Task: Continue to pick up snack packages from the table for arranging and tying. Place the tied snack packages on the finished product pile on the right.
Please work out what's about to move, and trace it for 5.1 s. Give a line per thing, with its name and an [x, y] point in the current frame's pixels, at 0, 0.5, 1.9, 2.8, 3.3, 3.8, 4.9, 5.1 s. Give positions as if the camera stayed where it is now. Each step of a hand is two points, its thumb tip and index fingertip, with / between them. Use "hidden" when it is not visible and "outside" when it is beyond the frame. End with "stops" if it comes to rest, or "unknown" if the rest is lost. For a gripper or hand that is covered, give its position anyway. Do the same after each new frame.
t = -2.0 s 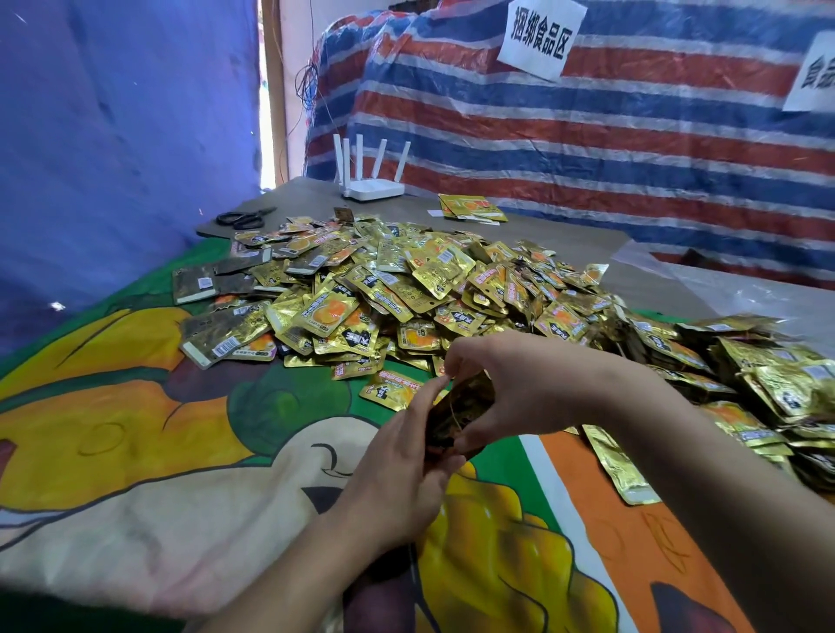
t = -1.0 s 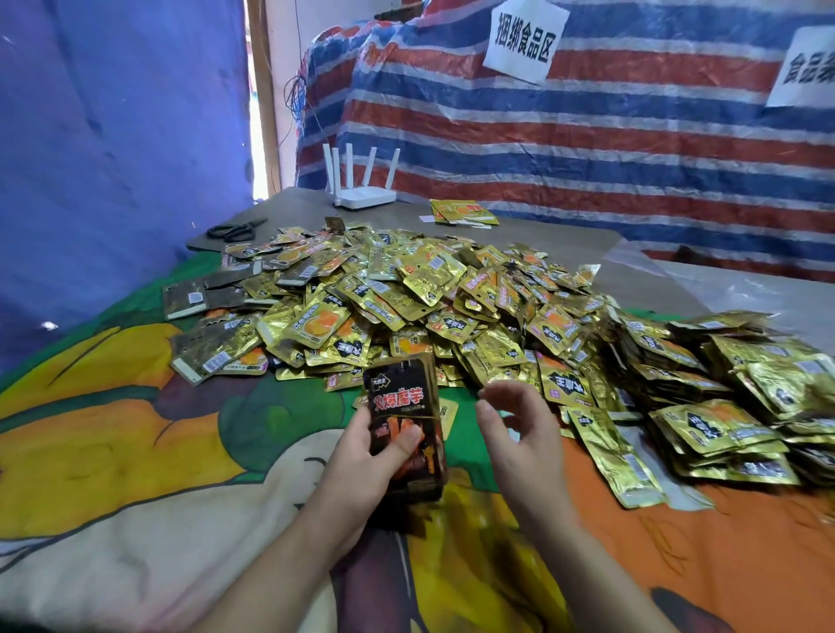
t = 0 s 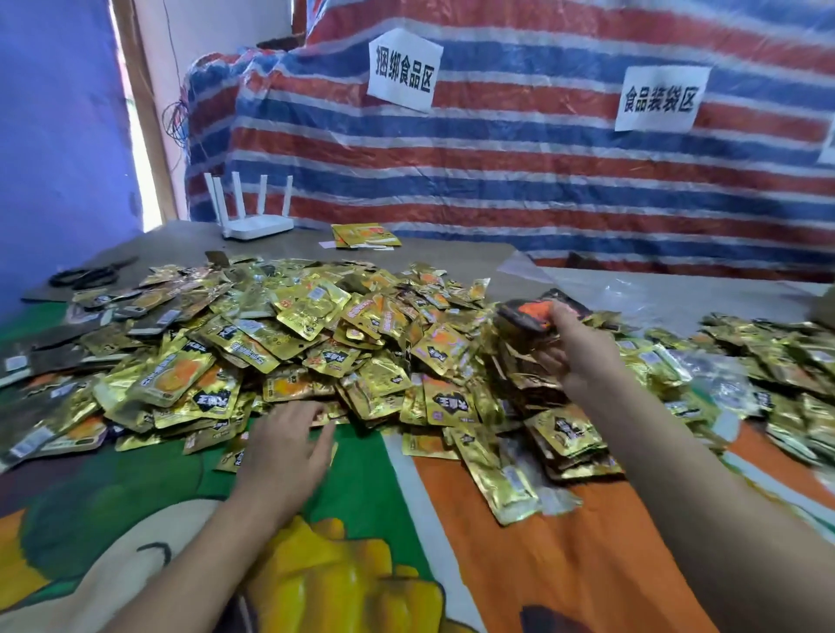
black and orange snack packet bundle: [538, 315] [519, 330] [529, 330] stops
gold snack packet bundle: [243, 453] [243, 453] [281, 472] [205, 409] [200, 411] [204, 416] [229, 422] [234, 429]
left hand: [332, 424]/[321, 410] [315, 423]/[313, 422] [295, 467]/[298, 424] [224, 389]/[191, 372] [214, 383]/[180, 372] [230, 389]/[193, 371] [257, 419]/[235, 411] [263, 422]/[239, 413]
right hand: [544, 303]/[548, 322] [536, 319]/[557, 323] [352, 448]/[362, 462] [353, 408]/[363, 393] [362, 402]/[358, 390] [386, 365]/[383, 362] [343, 415]/[357, 401] [352, 399]/[372, 373]

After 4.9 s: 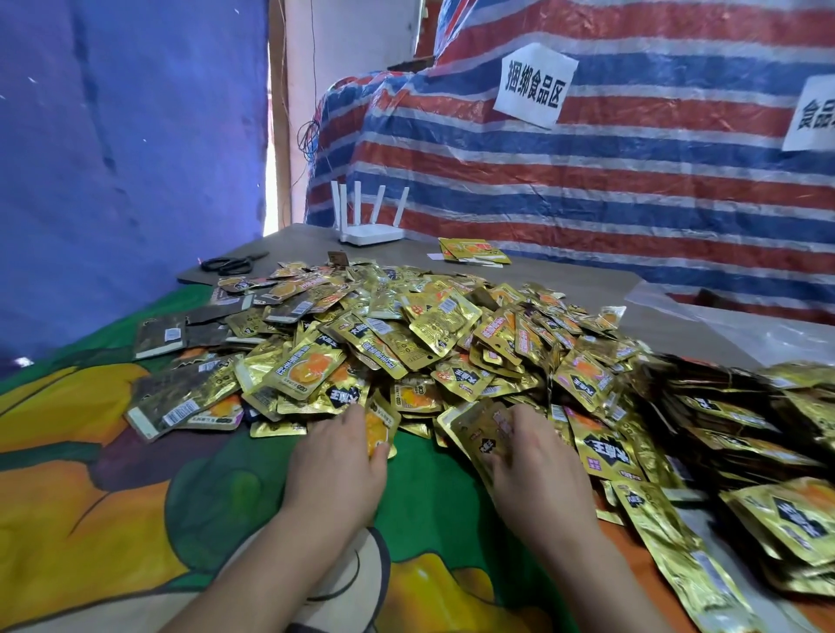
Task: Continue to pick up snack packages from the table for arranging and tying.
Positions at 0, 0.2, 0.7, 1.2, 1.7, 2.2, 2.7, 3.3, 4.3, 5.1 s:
gold snack packet bundle: [374, 428] [380, 437] [358, 439] [341, 416] [358, 439] [339, 467] [337, 484] [347, 475] [429, 447] [460, 443]
left hand: [390, 428]/[367, 415] [397, 433]/[372, 417] [374, 429]/[334, 393] [365, 392]/[341, 392] [383, 436]/[378, 415] [359, 466]/[343, 402] [364, 477]/[341, 408] [373, 462]/[341, 392] [459, 445]/[431, 415] [454, 479]/[447, 404]
right hand: [484, 441]/[506, 427] [497, 424]/[524, 397] [494, 417]/[521, 396] [517, 404]/[532, 402] [479, 436]/[500, 434] [468, 438]/[490, 433] [467, 433]/[493, 432] [473, 427]/[496, 423] [485, 406]/[502, 389] [434, 448]/[455, 412]

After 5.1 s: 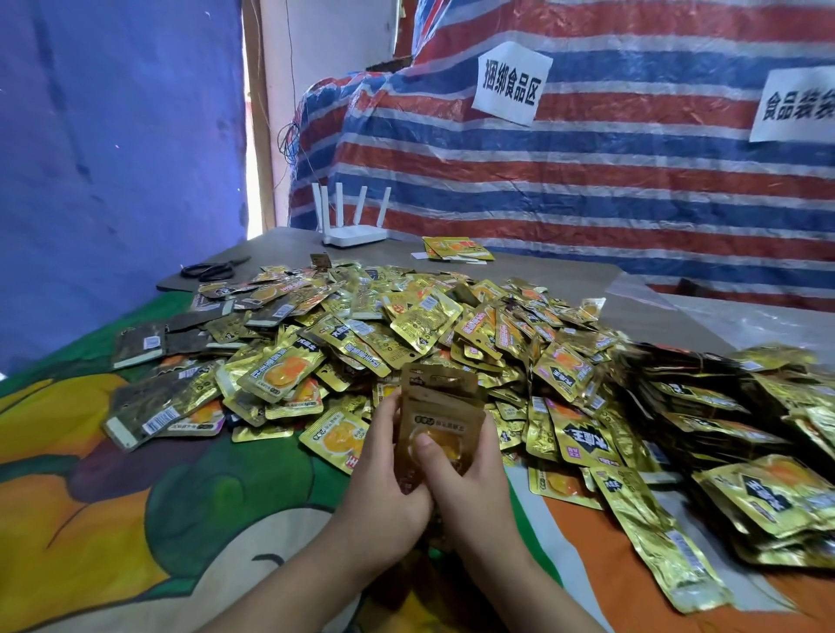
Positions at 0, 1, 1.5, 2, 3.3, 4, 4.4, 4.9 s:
gold snack packet bundle: [438, 437] [439, 454] [440, 459] stops
left hand: [434, 472]/[426, 399] [453, 484]/[438, 428] [455, 481]/[443, 436] [458, 487]/[445, 444] [456, 486]/[439, 436] stops
right hand: [412, 443]/[433, 406] [459, 411]/[433, 425] [647, 460]/[660, 482] outside [520, 444]/[523, 426] [521, 448]/[505, 447] [542, 457]/[543, 488] [563, 418]/[566, 461]

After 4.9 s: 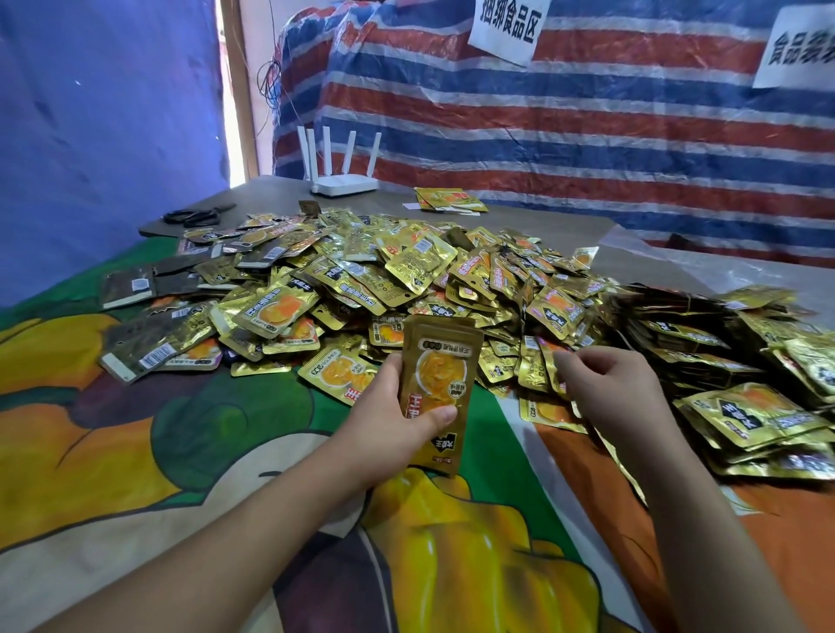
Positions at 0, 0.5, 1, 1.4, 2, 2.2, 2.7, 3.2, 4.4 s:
gold snack packet bundle: [438, 392] [445, 398] [448, 399] [464, 403] [458, 398] [456, 400] [438, 375] [445, 388] [697, 284]
thin yellow rubber band: [531, 353] [535, 354] [533, 355] [539, 325] [461, 377] [459, 380] [446, 358] [447, 380] hidden
left hand: [453, 405]/[433, 365] [459, 413]/[441, 369] [463, 417]/[443, 370] [466, 430]/[469, 366] [472, 435]/[463, 332] [473, 433]/[471, 349] [452, 390]/[419, 355] [456, 404]/[453, 374] [435, 372]/[442, 363]
right hand: [555, 348]/[557, 388] [534, 362]/[546, 343] [530, 351]/[534, 352] [542, 343]/[555, 325] [451, 404]/[456, 333] [450, 408]/[456, 341] [492, 337]/[501, 327] [485, 355]/[477, 375] [704, 274]/[715, 300]

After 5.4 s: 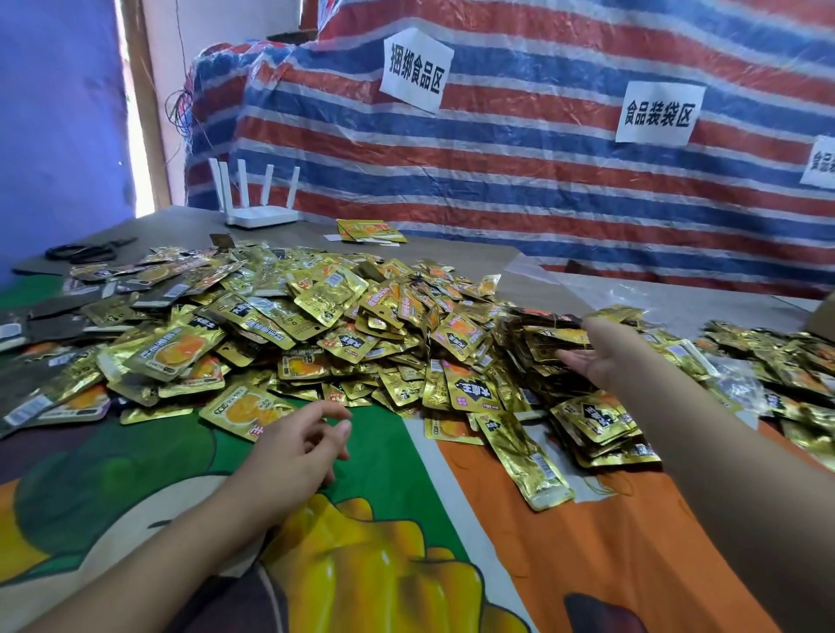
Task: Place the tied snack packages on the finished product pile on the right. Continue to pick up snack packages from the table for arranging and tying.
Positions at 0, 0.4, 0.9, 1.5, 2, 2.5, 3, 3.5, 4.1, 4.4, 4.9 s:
gold snack packet bundle: [250, 412] [250, 412] [293, 425] [268, 416] [202, 396] [210, 392] [193, 362] [152, 367] [183, 384] [167, 386] [144, 388]
left hand: [344, 423]/[354, 418] [313, 413]/[322, 414] [280, 433]/[297, 399] [287, 409]/[268, 380] [218, 361]/[179, 357] [227, 377]/[197, 365] [215, 361]/[185, 347] [156, 340]/[130, 369] [201, 367]/[171, 381] [180, 363]/[131, 359] [157, 364]/[106, 357]
right hand: [577, 327]/[589, 332] [469, 380]/[465, 386] [373, 401]/[367, 407] [351, 343]/[343, 329] [352, 362]/[369, 360] [346, 367]/[344, 368] [338, 292]/[353, 297] [317, 297]/[328, 298] [295, 298]/[295, 291] [256, 336]/[260, 316] [242, 363]/[253, 353]

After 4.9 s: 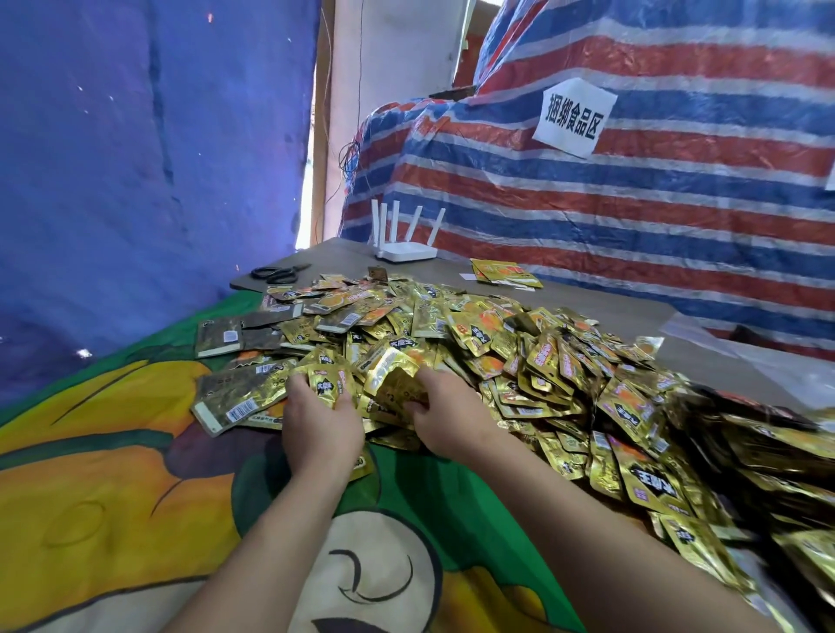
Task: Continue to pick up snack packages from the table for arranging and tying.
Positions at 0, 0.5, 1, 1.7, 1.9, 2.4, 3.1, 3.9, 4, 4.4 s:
gold snack packet bundle: [331, 411] [321, 385] [479, 463] [522, 470] [508, 472] [504, 468] [506, 481] stops
thin yellow rubber band: hidden hidden hidden hidden hidden outside outside [564, 556] [553, 543] [601, 451]
left hand: [340, 388]/[302, 374] [332, 364]/[294, 357] [496, 441]/[478, 420] [515, 501]/[509, 415] [500, 510]/[486, 434] [517, 492]/[494, 455] [529, 493]/[501, 456] [526, 486]/[500, 446] stops
right hand: [408, 400]/[416, 391] [430, 397]/[427, 389] [561, 422]/[572, 408] [495, 480]/[517, 435] [493, 498]/[511, 454] [517, 487]/[507, 463] outside [555, 531]/[566, 524] [540, 527]/[549, 523] [589, 476]/[589, 470]

